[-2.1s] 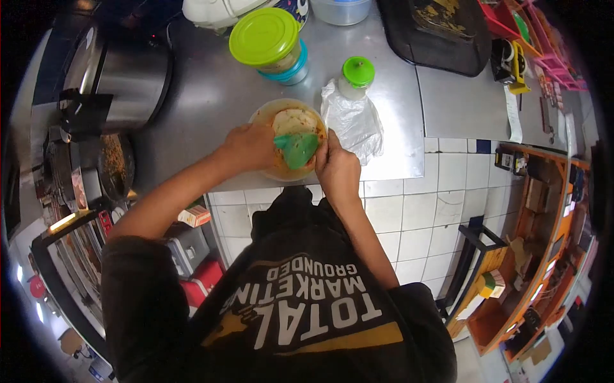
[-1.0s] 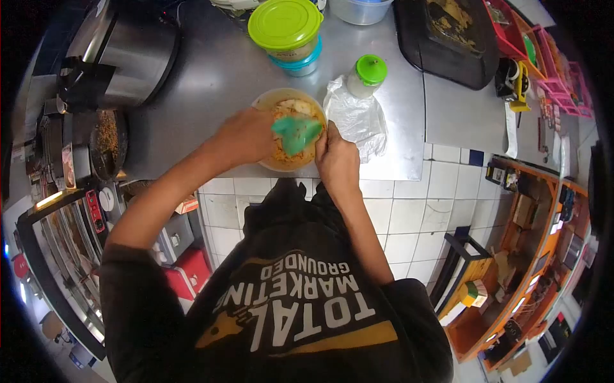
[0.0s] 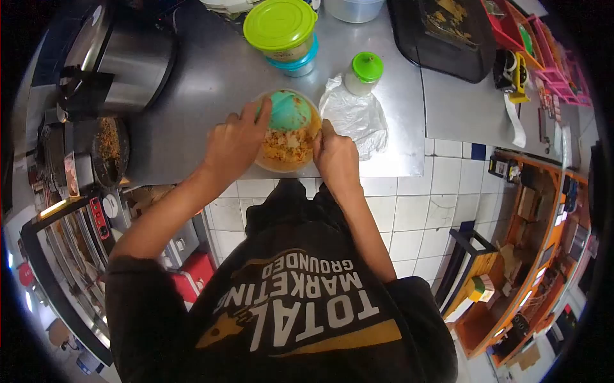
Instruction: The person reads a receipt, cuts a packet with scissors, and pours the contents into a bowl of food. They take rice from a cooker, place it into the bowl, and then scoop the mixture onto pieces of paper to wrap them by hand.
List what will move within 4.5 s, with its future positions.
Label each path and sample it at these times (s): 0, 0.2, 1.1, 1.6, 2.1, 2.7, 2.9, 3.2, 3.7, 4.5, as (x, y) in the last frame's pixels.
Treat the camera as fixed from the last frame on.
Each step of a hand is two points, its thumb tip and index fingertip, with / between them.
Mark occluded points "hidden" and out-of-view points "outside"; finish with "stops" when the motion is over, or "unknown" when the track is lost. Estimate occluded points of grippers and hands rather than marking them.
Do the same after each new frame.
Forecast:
teal plastic rice scoop: (279, 113) (286, 124) (288, 118) (280, 111) (283, 136) (268, 109) (293, 124) (273, 138) (276, 141) (279, 127)
left hand: (253, 132)/(265, 107) (260, 137)/(267, 118) (260, 134)/(277, 108) (250, 129)/(261, 105) (260, 140)/(264, 131) (248, 124)/(247, 109) (268, 141)/(285, 113) (251, 139)/(270, 120) (257, 148)/(263, 131) (259, 136)/(261, 119)

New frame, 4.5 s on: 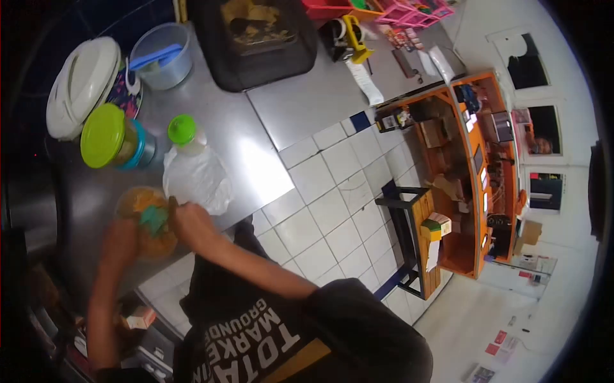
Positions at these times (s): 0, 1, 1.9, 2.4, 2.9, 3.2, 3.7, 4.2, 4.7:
teal plastic rice scoop: (150, 219) (138, 215) (133, 212) (150, 240) (153, 233) (134, 206) (141, 202) (134, 204) (146, 226)
left hand: (138, 236)/(133, 220) (136, 240)/(131, 216) (131, 234)/(125, 223) (133, 250)/(142, 218) (142, 251)/(135, 224) (134, 234)/(125, 211) (138, 228)/(128, 207) (128, 225)/(125, 215) (140, 245)/(138, 234)

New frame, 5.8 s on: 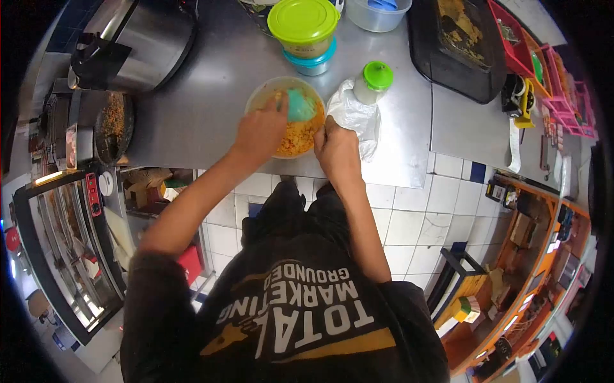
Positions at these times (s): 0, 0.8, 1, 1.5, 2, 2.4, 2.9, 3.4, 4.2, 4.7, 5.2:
teal plastic rice scoop: (295, 106) (273, 118) (291, 133) (283, 125) (269, 144) (276, 110) (289, 118) (296, 127) (289, 127) (277, 108) (278, 112)
left hand: (272, 124)/(279, 99) (262, 135)/(264, 125) (266, 139)/(274, 128) (256, 136)/(272, 119) (248, 140)/(268, 125) (257, 130)/(257, 109) (265, 139)/(269, 114) (281, 142)/(277, 137) (270, 142)/(269, 136) (256, 124)/(259, 121) (272, 133)/(265, 126)
right hand: (321, 129)/(325, 129) (325, 129)/(324, 133) (324, 133)/(325, 136) (321, 131)/(324, 133) (318, 133)/(322, 133) (318, 132)/(321, 132) (318, 134)/(322, 127) (314, 141)/(314, 138) (311, 134)/(312, 126) (310, 138)/(313, 127) (308, 133)/(306, 124)

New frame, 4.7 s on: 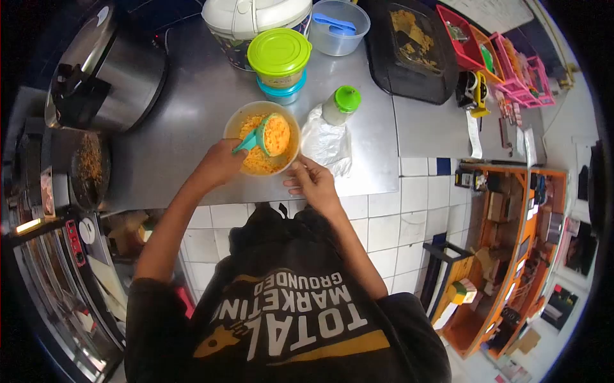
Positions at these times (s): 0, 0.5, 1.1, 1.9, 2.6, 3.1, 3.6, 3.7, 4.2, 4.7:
teal plastic rice scoop: (261, 138) (260, 142) (266, 147) (309, 156) (322, 151) (314, 149) (319, 150) (319, 149) (249, 142) (229, 146)
translucent mixing bowl of orange rice: (262, 138) (261, 139) (260, 140) (258, 137) (258, 137) (258, 137) (258, 137) (258, 137) (258, 137) (242, 135)
seasoning shaker with green cap: (342, 105) (342, 105) (342, 105) (342, 105) (342, 105) (342, 105) (345, 105) (354, 100) (369, 93) (369, 93)
left hand: (243, 155)/(245, 152) (259, 162)/(250, 156) (255, 158)/(249, 156) (311, 180)/(312, 175) (316, 185)/(313, 154) (301, 176)/(310, 149) (305, 178)/(311, 150) (307, 180)/(312, 152) (250, 170)/(240, 148) (261, 169)/(255, 165)
right hand: (295, 162)/(294, 153) (292, 158)/(287, 151) (293, 159)/(286, 159) (355, 147)/(356, 148) (357, 147)/(358, 151) (360, 148)/(361, 150) (338, 118)/(353, 94) (344, 112)/(360, 90) (372, 170)/(364, 152) (371, 161)/(364, 151)

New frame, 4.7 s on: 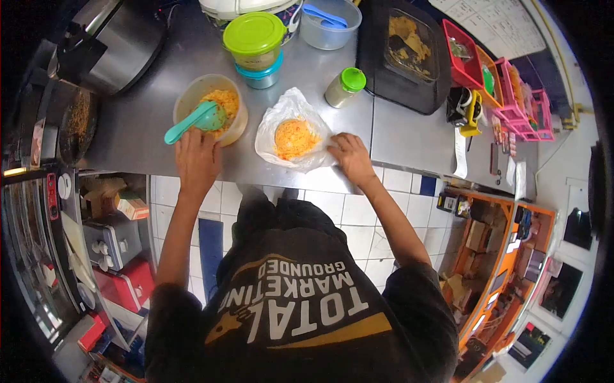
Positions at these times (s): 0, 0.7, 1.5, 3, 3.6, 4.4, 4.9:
white paper rice wrapper: (295, 134) (299, 142) (302, 139) (294, 136) (300, 145) stops
left hand: (219, 145)/(213, 140) (261, 169)/(263, 163) (269, 160)/(267, 151) (299, 162)/(304, 144) (289, 157)/(294, 138) (277, 152)/(284, 136) (272, 156)/(279, 145)
right hand: (337, 158)/(331, 147) (322, 174)/(321, 167) (332, 171)/(330, 166) (317, 120)/(315, 114) (314, 157)/(311, 149) (320, 160)/(317, 152) (327, 161)/(323, 152)

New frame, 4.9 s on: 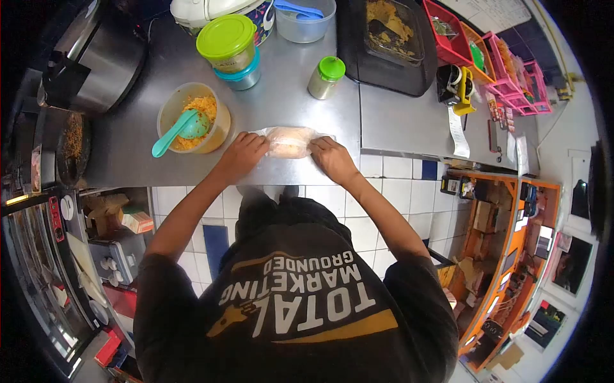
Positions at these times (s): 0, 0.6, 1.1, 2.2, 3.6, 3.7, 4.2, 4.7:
white paper rice wrapper: (289, 143) (287, 141) (301, 148) (306, 155) (323, 126) stops
white rice cooker lid: (215, 8) (215, 8) (215, 8) (215, 8) outside outside outside outside
left hand: (260, 155)/(266, 143) (265, 139)/(263, 129) (283, 157)/(290, 148) (290, 169)/(299, 142) outside outside outside unknown
right hand: (316, 155)/(311, 146) (311, 137)/(310, 133) (309, 140)/(304, 133) (306, 148)/(296, 144) outside outside outside (215, 3)/outside

